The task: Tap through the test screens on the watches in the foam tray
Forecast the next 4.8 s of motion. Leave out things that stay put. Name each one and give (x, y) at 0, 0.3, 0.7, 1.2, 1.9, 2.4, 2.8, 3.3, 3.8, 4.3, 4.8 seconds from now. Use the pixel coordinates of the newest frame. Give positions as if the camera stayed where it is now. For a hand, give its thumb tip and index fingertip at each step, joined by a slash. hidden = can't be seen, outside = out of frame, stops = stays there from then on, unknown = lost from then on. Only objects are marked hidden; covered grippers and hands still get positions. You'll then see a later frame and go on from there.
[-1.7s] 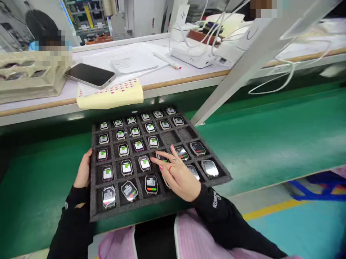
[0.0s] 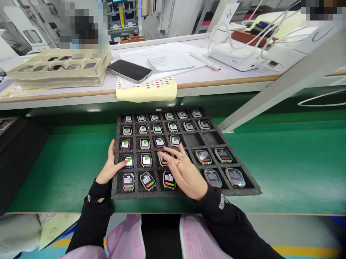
black foam tray of smartwatches: (168, 143) (168, 143) (167, 143) (168, 143) (168, 142) (171, 141) (176, 148) (171, 151) (175, 151) stops
left hand: (126, 159)/(113, 139) (123, 157)/(115, 139) (121, 153)/(117, 140) (119, 151)/(116, 140) (116, 148)/(115, 137) (122, 151)/(116, 141) (121, 158)/(117, 147) (124, 135)/(123, 128) (123, 144)/(120, 136) (128, 147)/(122, 136) (129, 151)/(121, 136)
right hand: (169, 161)/(156, 154) (183, 162)/(168, 155) (151, 166)/(140, 166) (171, 158)/(157, 152) (243, 166)/(231, 152) (235, 157)/(227, 148) (260, 171)/(247, 157) (208, 140)/(187, 137) (196, 147)/(182, 151) (193, 147)/(178, 144) (179, 155)/(165, 152)

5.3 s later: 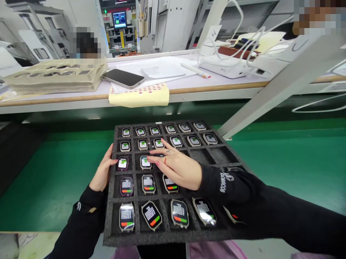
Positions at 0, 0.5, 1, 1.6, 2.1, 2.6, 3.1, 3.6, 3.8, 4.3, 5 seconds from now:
left hand: (119, 158)/(118, 142) (119, 161)/(118, 143) (120, 162)/(116, 144) (118, 158)/(117, 144) (119, 147)/(120, 138) (123, 143)/(122, 133) (123, 145)/(121, 132) (123, 145)/(117, 133) (122, 146)/(118, 133) (124, 151)/(124, 143) (121, 146)/(118, 135)
right hand: (157, 162)/(145, 162) (149, 166)/(139, 168) (153, 157)/(148, 158) (155, 157)/(150, 161) (146, 143)/(140, 145) (146, 144)/(138, 145) (149, 141)/(139, 143) (164, 135)/(154, 141) (164, 142)/(154, 146) (171, 138)/(157, 138) (174, 139)/(160, 138)

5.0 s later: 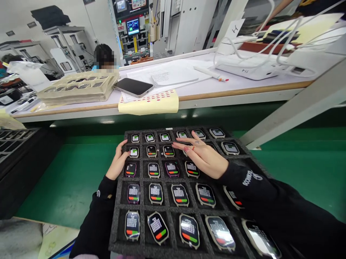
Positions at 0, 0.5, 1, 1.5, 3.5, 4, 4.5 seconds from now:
black foam tray of smartwatches: (182, 170) (182, 170) (180, 169) (178, 170) hidden (175, 174) (178, 172)
left hand: (130, 151)/(128, 140) (129, 150)/(125, 139) (122, 144)/(125, 142) (123, 146)/(125, 142) unknown
right hand: (184, 148)/(170, 146) (184, 148)/(170, 146) (201, 147)/(186, 148) (212, 145)/(194, 142) (234, 127)/(216, 127) (227, 127)/(209, 128) (208, 132)/(195, 132)

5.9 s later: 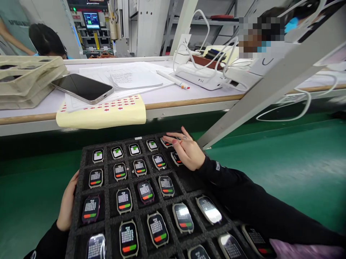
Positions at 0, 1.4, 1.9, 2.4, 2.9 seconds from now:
right hand: (172, 140)/(159, 140) (138, 154)/(129, 154) (122, 157)/(114, 157) (115, 156)/(107, 157) (99, 160)/(95, 163)

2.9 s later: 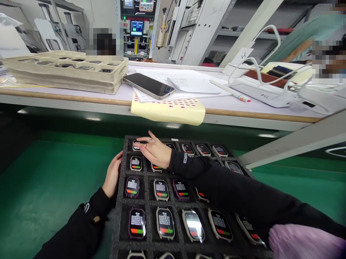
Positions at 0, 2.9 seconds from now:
black foam tray of smartwatches: (191, 192) (175, 159)
left hand: (124, 158)/(126, 151) (117, 149)/(122, 151)
right hand: (140, 147)/(133, 149) (170, 248)/(152, 231)

